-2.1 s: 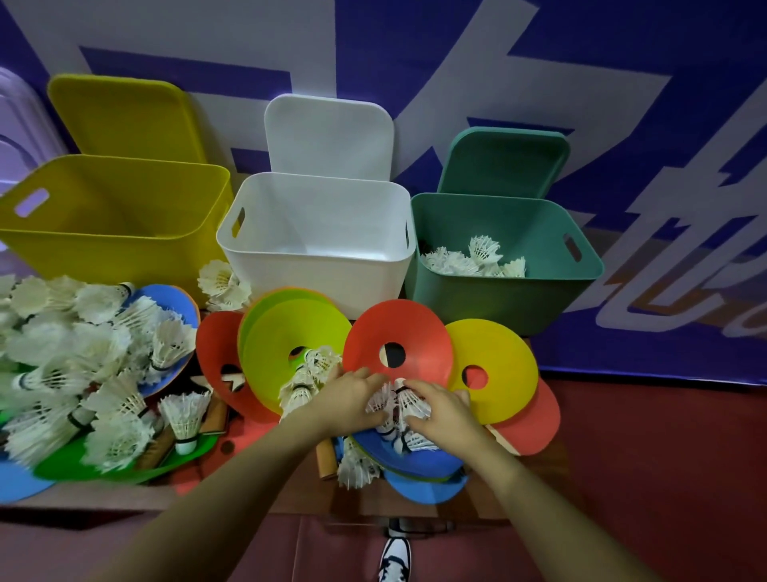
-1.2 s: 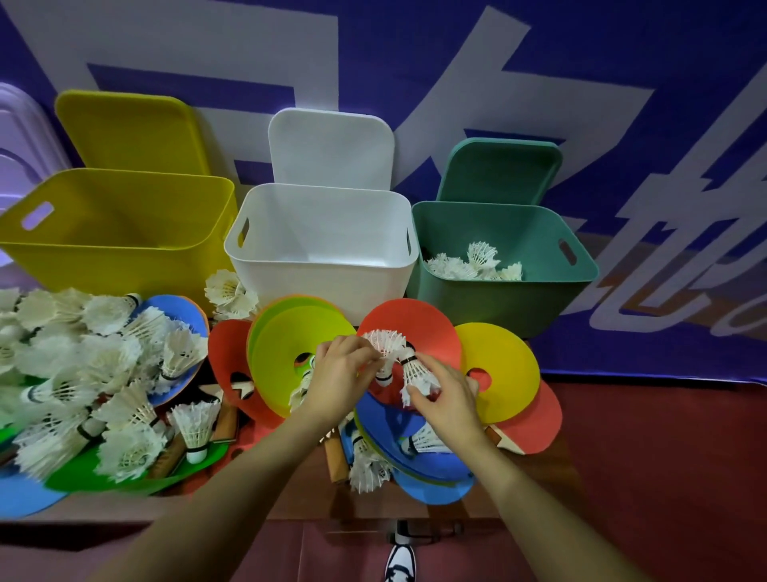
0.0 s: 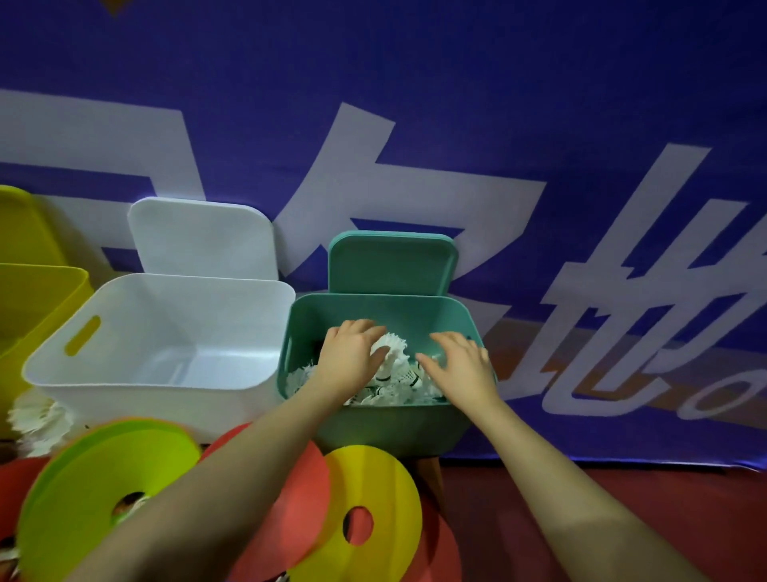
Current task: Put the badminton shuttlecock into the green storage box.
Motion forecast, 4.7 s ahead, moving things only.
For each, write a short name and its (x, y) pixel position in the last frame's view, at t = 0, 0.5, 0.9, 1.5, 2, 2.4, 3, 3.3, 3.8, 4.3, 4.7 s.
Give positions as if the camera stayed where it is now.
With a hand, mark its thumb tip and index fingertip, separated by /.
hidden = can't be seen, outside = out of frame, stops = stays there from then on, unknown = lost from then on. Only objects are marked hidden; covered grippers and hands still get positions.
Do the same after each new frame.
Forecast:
white feather shuttlecock: outside outside outside outside (198, 526) (98, 476) (65, 457) (66, 430) (229, 339) (326, 311) (341, 331)
white feather shuttlecock: (134, 531) (134, 531) (134, 531) (134, 531) (134, 531) (134, 531) (126, 510) (118, 479) (277, 369) (375, 326) hidden
left hand: (389, 341)/(387, 321) (361, 389)/(365, 359) (264, 523)/(276, 494) outside/(254, 566) (192, 564)/(193, 483) (96, 497)/(58, 453) (49, 482)/(44, 423) (41, 456)/(49, 396) (221, 362)/(216, 305) (328, 320)/(319, 287) (307, 335)/(303, 303)
right hand: (419, 352)/(431, 331) (404, 397)/(404, 372) (305, 527)/(310, 490) outside/(257, 566) (197, 543)/(177, 519) (127, 517)/(153, 478) (115, 507)/(139, 476) (102, 486)/(123, 467) (264, 371)/(276, 356) (368, 328)/(375, 313) (358, 345)/(361, 326)

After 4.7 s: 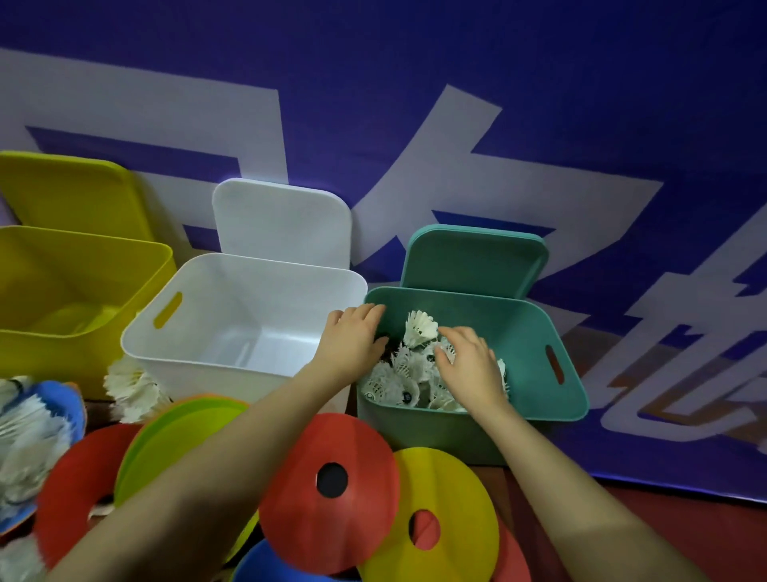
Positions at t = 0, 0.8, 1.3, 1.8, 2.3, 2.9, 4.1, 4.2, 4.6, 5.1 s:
white feather shuttlecock: (186, 540) (186, 540) (186, 540) (196, 534) (196, 492) (300, 346) hidden hidden hidden hidden
white feather shuttlecock: outside outside outside (190, 559) (190, 537) (335, 382) hidden hidden hidden hidden
left hand: (386, 330)/(382, 296) (168, 423)/(185, 399) (156, 522)/(194, 464) (175, 564)/(225, 497) (175, 531)/(203, 466) (295, 380)/(289, 323) (372, 388)/(376, 351) (346, 400)/(349, 360) (171, 472)/(186, 422) (24, 485)/(32, 430)
right hand: (438, 346)/(439, 325) (211, 434)/(232, 411) (147, 564)/(212, 515) (192, 538)/(220, 495) (190, 533)/(212, 499) (331, 383)/(350, 359) (433, 390)/(435, 370) (406, 398)/(409, 377) (245, 461)/(257, 434) (89, 457)/(108, 425)

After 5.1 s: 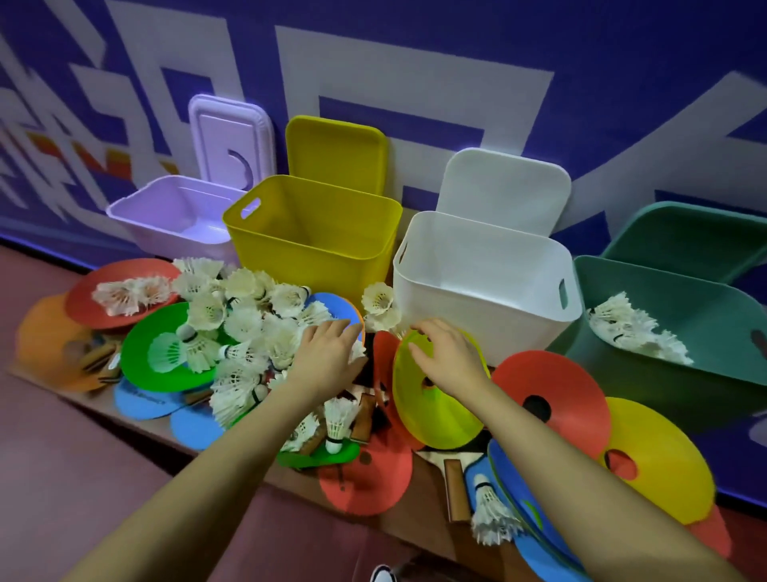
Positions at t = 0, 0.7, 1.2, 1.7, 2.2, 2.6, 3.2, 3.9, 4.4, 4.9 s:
white feather shuttlecock: (354, 352) (345, 325) (352, 303) (466, 257) (629, 277) hidden hidden hidden hidden hidden
white feather shuttlecock: (378, 299) (378, 299) (387, 303) (506, 271) (652, 293) (633, 307) hidden hidden hidden hidden
white feather shuttlecock: hidden hidden hidden hidden hidden hidden hidden hidden (300, 305) (330, 301)
left hand: (367, 353)/(361, 319) (356, 331)/(349, 307) (355, 315)/(353, 288) (478, 269)/(469, 233) (639, 284)/(631, 241) (611, 291)/(612, 259) (537, 265)/(539, 236) (314, 300)/(314, 279) (269, 306)/(289, 290) (301, 293)/(301, 272)
right hand: (410, 342)/(410, 325) (393, 325)/(392, 321) (394, 311)/(395, 312) (523, 278)/(519, 277) (669, 299)/(666, 299) (651, 294)/(651, 284) (593, 280)/(590, 265) (330, 307)/(334, 291) (255, 359)/(279, 310) (318, 310)/(330, 288)

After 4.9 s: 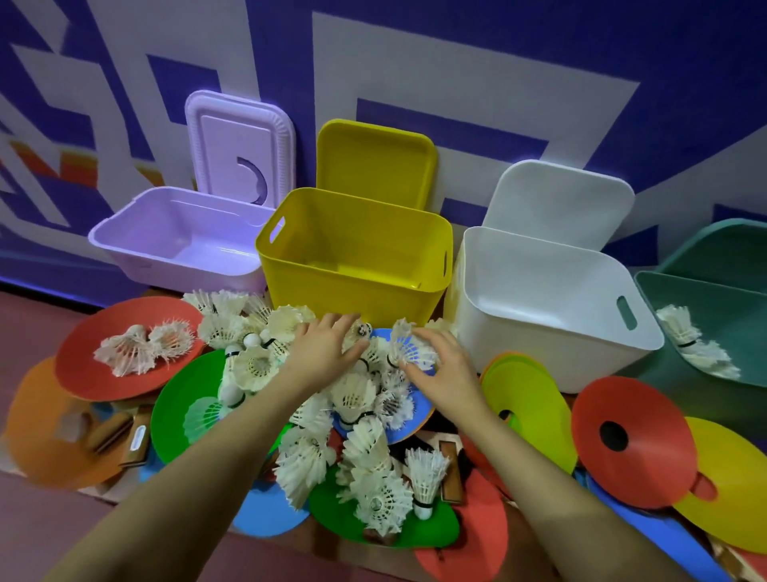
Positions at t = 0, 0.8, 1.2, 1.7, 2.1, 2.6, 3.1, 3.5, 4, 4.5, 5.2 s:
white feather shuttlecock: (355, 335) (435, 300) (623, 285) (763, 306) (746, 329) hidden hidden hidden hidden hidden hidden
white feather shuttlecock: (411, 348) (507, 327) (686, 311) outside hidden hidden hidden hidden hidden hidden hidden
white feather shuttlecock: hidden hidden hidden hidden hidden hidden hidden hidden (317, 373) (337, 348) (622, 285)
white feather shuttlecock: hidden hidden hidden hidden hidden hidden hidden (373, 374) (367, 374) (396, 359) (674, 317)
left hand: (367, 337)/(358, 309) (450, 312)/(435, 280) (645, 299)/(627, 262) outside/(766, 279) (736, 312)/(734, 282) (665, 279)/(656, 253) (447, 302)/(436, 286) (336, 350)/(335, 328) (333, 391)/(321, 340) (346, 365)/(332, 335) (641, 292)/(633, 249)
right hand: (401, 361)/(407, 331) (498, 336)/(512, 306) (678, 323)/(696, 295) outside outside (719, 292)/(710, 276) (507, 308)/(498, 297) (355, 391)/(368, 343) (355, 380)/(369, 341) (381, 363)/(396, 324) (660, 323)/(682, 292)

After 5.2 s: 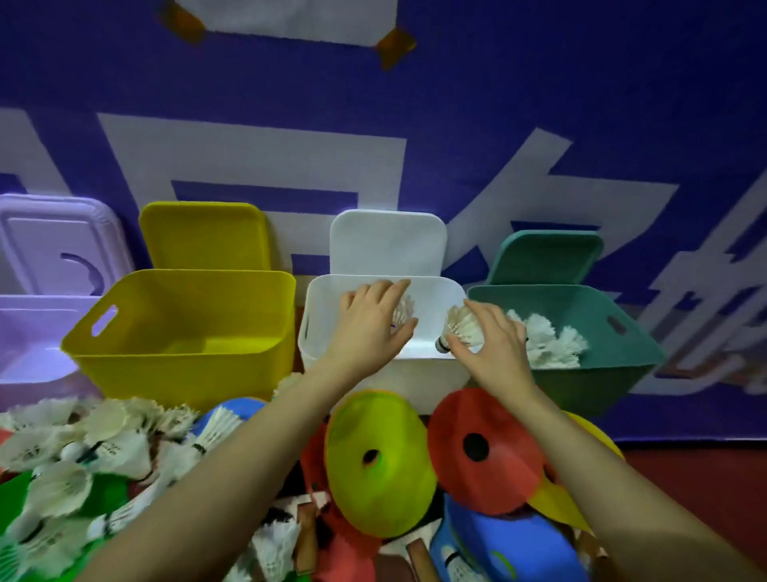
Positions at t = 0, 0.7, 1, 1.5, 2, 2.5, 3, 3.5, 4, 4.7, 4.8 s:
white feather shuttlecock: (401, 312) (572, 327) hidden hidden hidden hidden hidden hidden hidden hidden hidden
white feather shuttlecock: (461, 329) (596, 341) hidden hidden hidden hidden hidden hidden hidden hidden hidden
white feather shuttlecock: hidden hidden hidden hidden hidden (125, 459) (132, 436) (254, 352) (495, 307) (570, 309) (570, 309)
white feather shuttlecock: hidden hidden hidden (251, 426) (218, 430) (191, 433) (200, 422) (310, 362) (520, 310) (577, 317) (578, 315)
left hand: (414, 316)/(405, 278) (587, 336)/(575, 307) (551, 337)/(546, 313) (453, 336)/(447, 310) (242, 398)/(243, 375) (144, 456)/(140, 427) (130, 452)/(132, 459) (257, 356)/(258, 356) (490, 304)/(482, 306) (545, 293)/(541, 285) (539, 299)/(535, 288)
right hand: (448, 337)/(463, 305) (597, 340)/(609, 318) (589, 347)/(584, 326) (496, 336)/(488, 318) (295, 392)/(293, 373) (204, 429)/(216, 393) (217, 413)/(211, 397) (323, 359)/(315, 340) (525, 313)/(518, 295) (585, 299)/(582, 284) (580, 302)/(577, 288)

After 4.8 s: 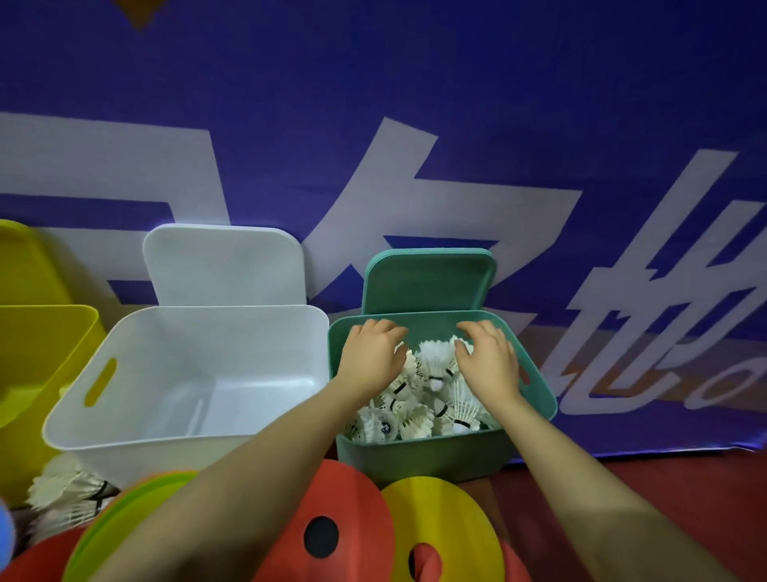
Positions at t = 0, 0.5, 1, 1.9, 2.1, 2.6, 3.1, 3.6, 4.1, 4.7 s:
white feather shuttlecock: hidden hidden hidden hidden hidden outside outside outside (334, 420) (386, 370)
white feather shuttlecock: hidden hidden hidden outside outside outside outside outside (412, 434) (429, 375)
left hand: (407, 339)/(408, 323) (298, 353)/(307, 327) (12, 402)/(38, 372) outside outside outside outside outside (325, 402)/(333, 387) (396, 399)/(385, 406)
right hand: (460, 341)/(461, 322) (361, 356)/(363, 335) (90, 396)/(96, 370) outside outside outside outside outside (396, 437)/(416, 393) (428, 395)/(442, 376)

